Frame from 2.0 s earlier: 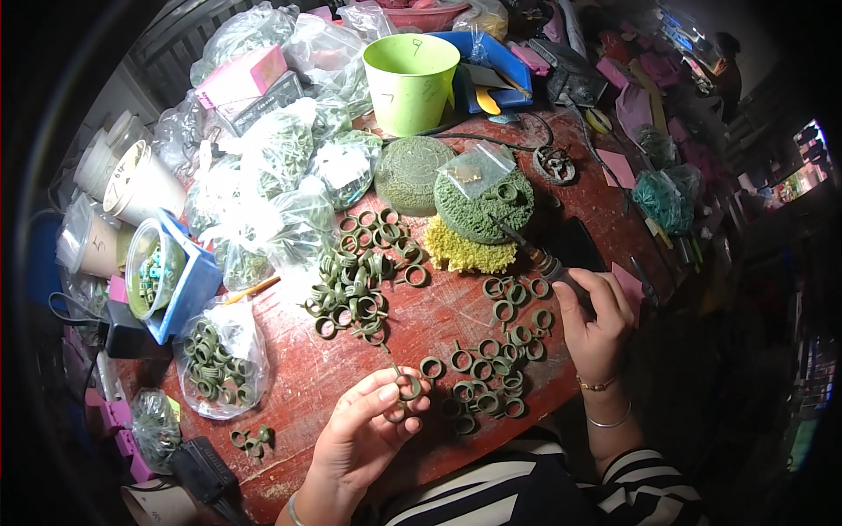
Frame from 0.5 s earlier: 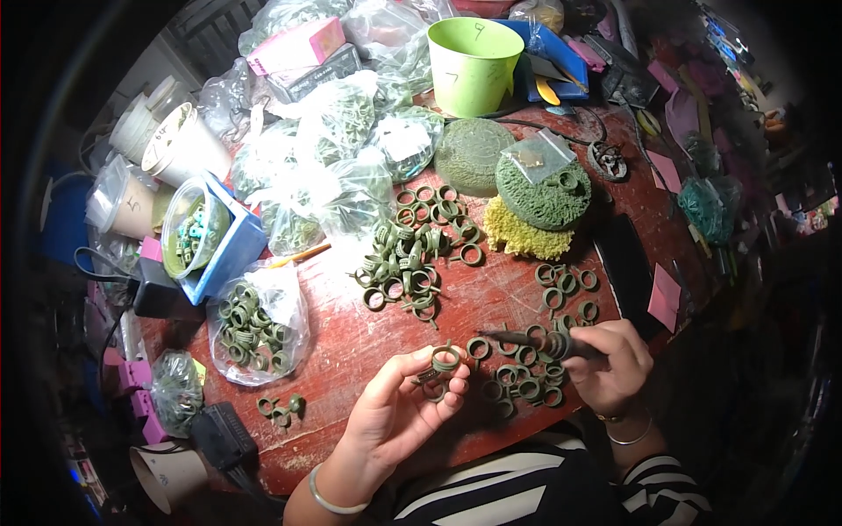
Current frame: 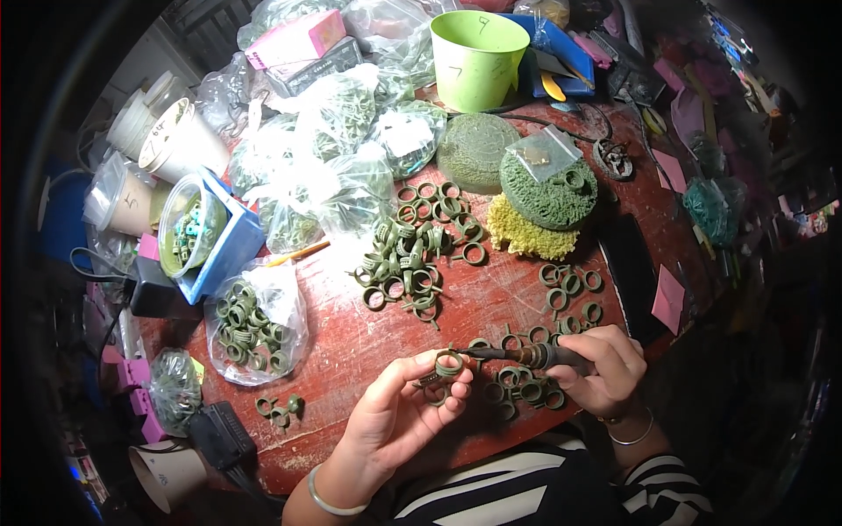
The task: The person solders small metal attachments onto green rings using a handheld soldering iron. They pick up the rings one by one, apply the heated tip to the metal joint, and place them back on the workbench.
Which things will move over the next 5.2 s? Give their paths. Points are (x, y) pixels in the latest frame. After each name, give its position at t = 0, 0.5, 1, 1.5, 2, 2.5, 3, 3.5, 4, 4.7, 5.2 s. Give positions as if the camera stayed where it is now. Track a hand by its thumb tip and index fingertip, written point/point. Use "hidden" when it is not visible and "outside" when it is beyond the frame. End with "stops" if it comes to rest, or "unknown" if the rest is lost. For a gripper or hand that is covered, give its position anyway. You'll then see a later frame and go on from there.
soldering iron: (539, 356) (537, 357) (538, 356) (539, 355) (536, 356) (563, 325) (533, 304) (529, 316) (511, 345) (510, 351) (509, 355)
green ring with stem: (449, 363) (451, 363) (450, 364) (450, 364) (448, 364) (424, 343) (413, 332) (421, 337) (422, 356) (423, 362) (426, 364)
green ring with stem: (433, 385) (435, 386) (433, 386) (434, 387) (432, 386) (417, 369) (408, 366) (412, 366) hidden hidden hidden
left hand: (416, 353)/(448, 363) (417, 354)/(448, 363) (417, 353)/(449, 364) (419, 353)/(449, 365) (417, 357)/(449, 364) (387, 335)/(430, 341) (376, 326)/(417, 332) (386, 334)/(421, 334) (393, 345)/(429, 353) (396, 353)/(423, 366) (397, 354)/(424, 366)

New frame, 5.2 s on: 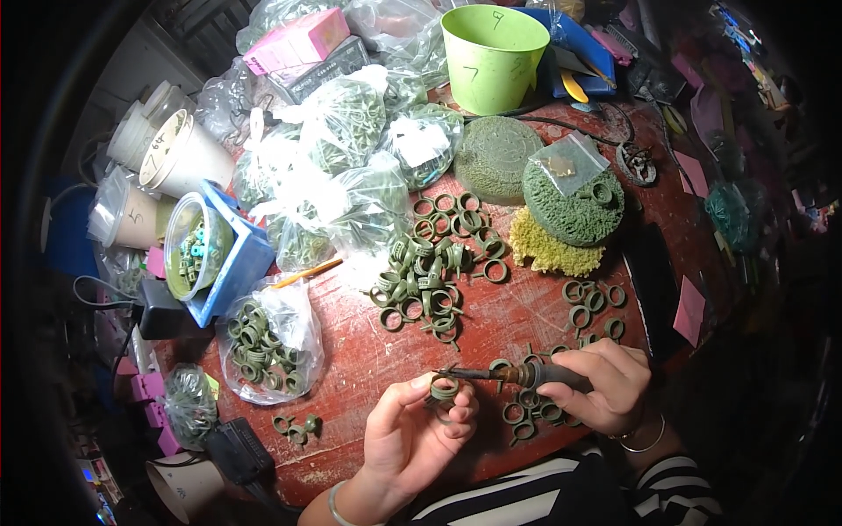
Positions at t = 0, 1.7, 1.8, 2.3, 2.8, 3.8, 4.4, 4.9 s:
soldering iron: (529, 375) (530, 372) (534, 371) (539, 368) (555, 344) (546, 358) (529, 369) (530, 368)
green ring with stem: (445, 387) hidden (446, 385) (445, 384) (415, 360) (439, 374) stops
right hand: (538, 390)/(561, 359) (539, 387)/(562, 355) (542, 387)/(565, 355) (546, 385)/(571, 351) (562, 359)/(585, 334) (553, 378)/(576, 344) (540, 386)/(564, 353) unknown

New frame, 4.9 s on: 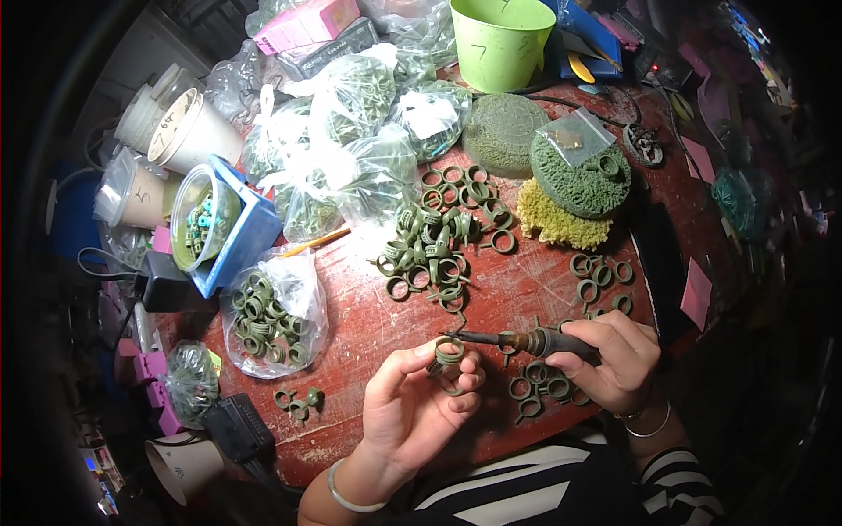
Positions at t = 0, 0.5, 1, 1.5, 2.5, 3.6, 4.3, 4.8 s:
soldering iron: (538, 342) (539, 341) (544, 340) (547, 330) (561, 310) (562, 318) (468, 407) (464, 409)
green ring with stem: (449, 350) (450, 351) (449, 350) (452, 350) (332, 400) (345, 398) (372, 414) (376, 414)

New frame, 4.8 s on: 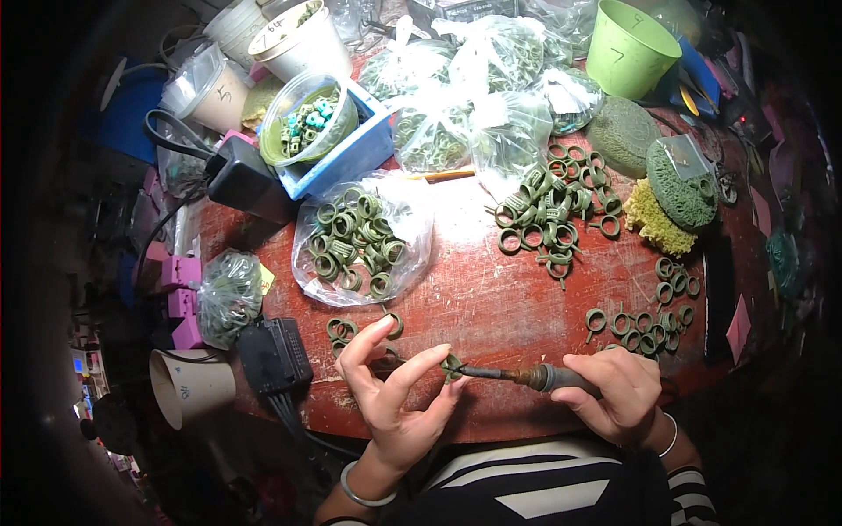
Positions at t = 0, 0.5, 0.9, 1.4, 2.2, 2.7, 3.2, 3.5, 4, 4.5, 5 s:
soldering iron: (539, 377) (547, 377) (550, 373) (559, 374) stops
green ring with stem: (451, 366) (444, 369) (407, 349) (427, 335) stops
handful of green rings: hidden hidden hidden hidden (323, 307) (309, 305) (337, 292) (340, 268) (329, 268) (335, 288) (357, 283)
left hand: (460, 379)/(443, 353) (452, 381)/(435, 352) (417, 361)/(392, 337) (353, 323)/(378, 292) (321, 326)/(294, 275) (325, 302)/(312, 274) (370, 268)/(359, 260) (315, 268)/(325, 255) (312, 274)/(306, 244) (325, 267)/(320, 247) (393, 267)/(384, 260)
right hand: (552, 395)/(573, 358) (555, 394)/(577, 355) (560, 392)/(583, 354) stops

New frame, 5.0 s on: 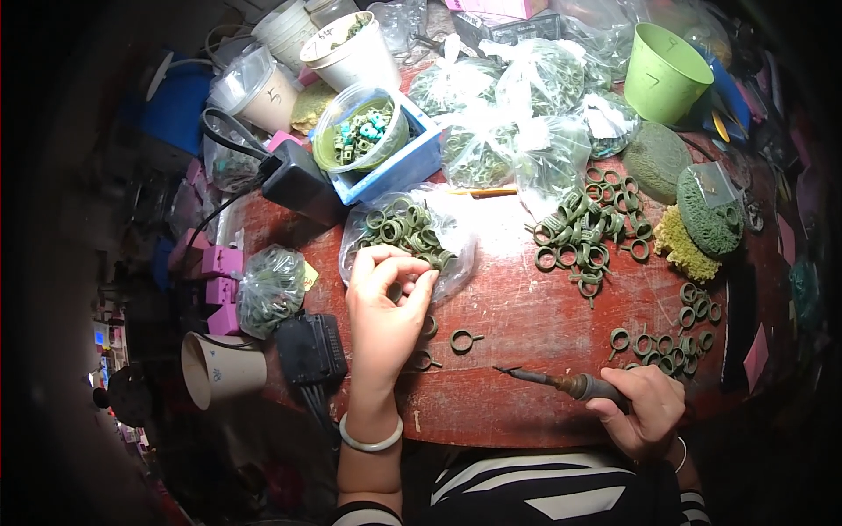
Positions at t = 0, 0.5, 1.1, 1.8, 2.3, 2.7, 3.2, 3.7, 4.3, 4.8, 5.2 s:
handful of green rings: (397, 288) (390, 272) (363, 259) (400, 303) (371, 285) (371, 283) (397, 299) (382, 286) (365, 278) (382, 270) (373, 264)
left hand: (433, 276)/(425, 269) (367, 264)/(391, 237) (335, 251)/(370, 230) (419, 294)/(412, 288) (344, 274)/(376, 251) (346, 265)/(368, 249) (419, 283)/(413, 279) (369, 286)/(382, 251) (379, 287)/(363, 251) (400, 253)/(392, 237) (366, 265)/(366, 246)

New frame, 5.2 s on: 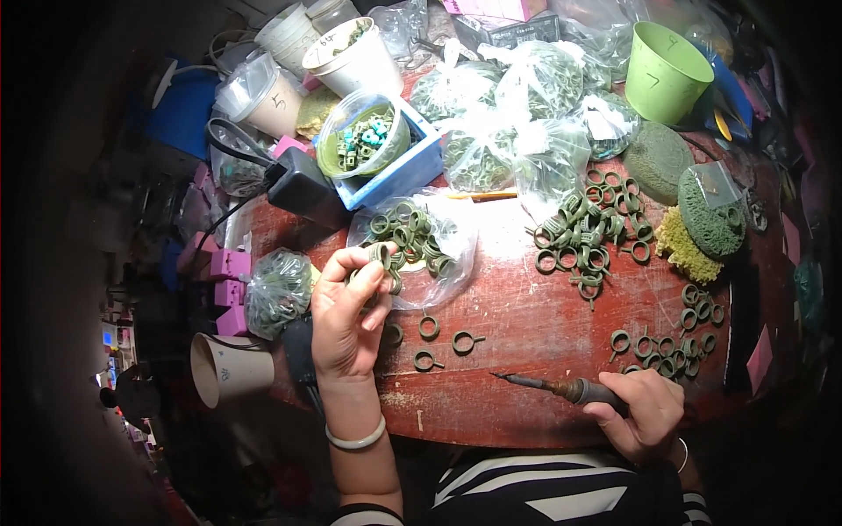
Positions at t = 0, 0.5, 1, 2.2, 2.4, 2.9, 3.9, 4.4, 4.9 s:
soldering iron: (576, 391) (574, 386) (576, 385) (593, 386) (596, 387) (641, 350) (626, 351) stops
handful of green rings: (376, 267) (365, 279) (373, 268) (360, 275) (411, 294) (525, 333) (529, 341) stops
left hand: (370, 267)/(370, 249) (386, 293)/(348, 226) (402, 255)/(400, 244) (341, 249)/(366, 240) (388, 265)/(423, 264) (523, 299)/(555, 292) (526, 308)/(557, 302) stops

